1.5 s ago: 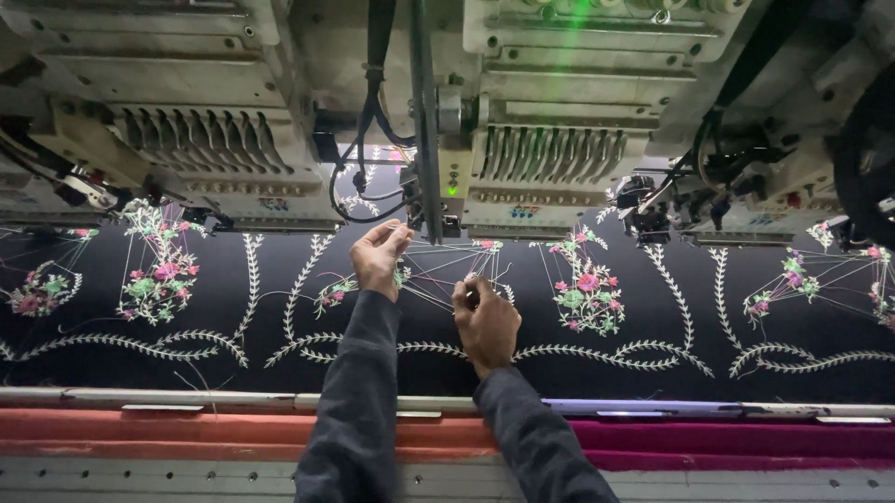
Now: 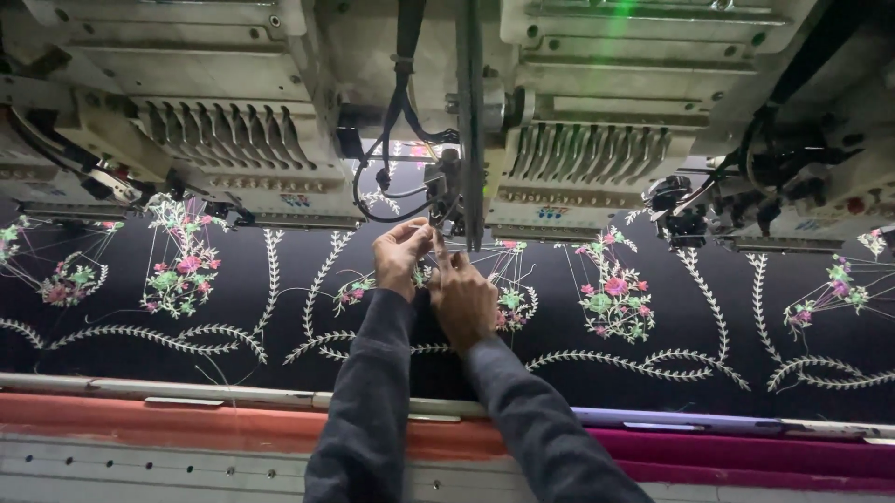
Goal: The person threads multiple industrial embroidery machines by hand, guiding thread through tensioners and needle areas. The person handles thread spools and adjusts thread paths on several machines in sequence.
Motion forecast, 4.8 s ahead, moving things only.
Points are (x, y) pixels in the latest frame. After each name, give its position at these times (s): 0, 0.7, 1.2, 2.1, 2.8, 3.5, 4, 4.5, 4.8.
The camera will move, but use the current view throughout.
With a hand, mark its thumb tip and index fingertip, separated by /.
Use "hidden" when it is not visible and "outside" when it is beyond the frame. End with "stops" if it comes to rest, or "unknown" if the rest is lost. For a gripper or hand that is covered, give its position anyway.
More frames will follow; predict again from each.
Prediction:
right hand: (435, 274)/(435, 239) (444, 226)/(440, 245) (439, 227)/(438, 239) (441, 235)/(442, 245) (438, 233)/(443, 245) (445, 233)/(448, 248) (440, 232)/(443, 247) (449, 240)/(449, 256) (453, 243)/(448, 262)

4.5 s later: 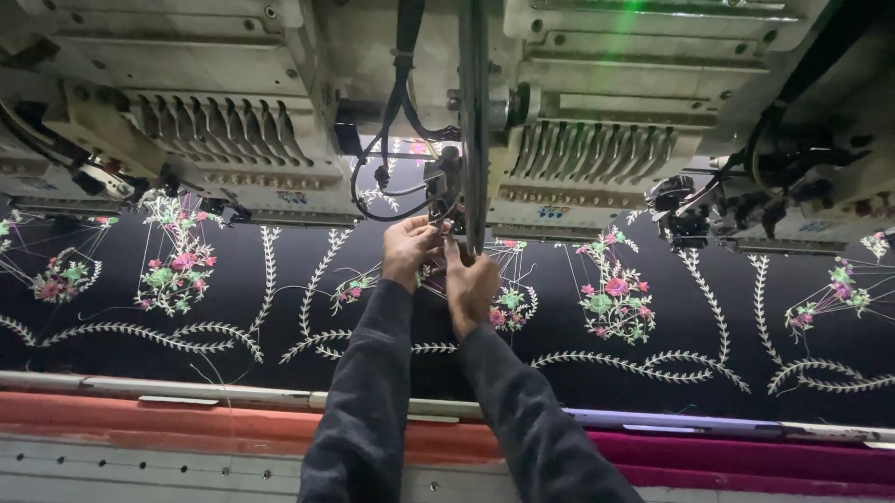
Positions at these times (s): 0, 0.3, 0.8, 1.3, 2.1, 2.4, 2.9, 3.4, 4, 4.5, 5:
thin embroidery thread: (442, 232) (445, 236) (449, 242) (450, 242) (453, 242) (454, 244) (458, 243) stops
left hand: (444, 230)/(437, 218) (446, 227)/(438, 220) (446, 229)/(441, 221) (445, 231)/(444, 222) (445, 232)/(445, 222) (442, 231)/(437, 219) (451, 247)/(454, 233) (463, 253)/(460, 236) (458, 254)/(459, 230) stops
right hand: (449, 239)/(449, 255) (453, 242)/(448, 261) (446, 245)/(449, 255) (444, 257)/(459, 237) (457, 254)/(462, 261) (463, 255)/(473, 246) (466, 253)/(471, 250) (462, 259)/(464, 252) (458, 255)/(460, 255) (461, 263)/(475, 243) (458, 260)/(479, 241)

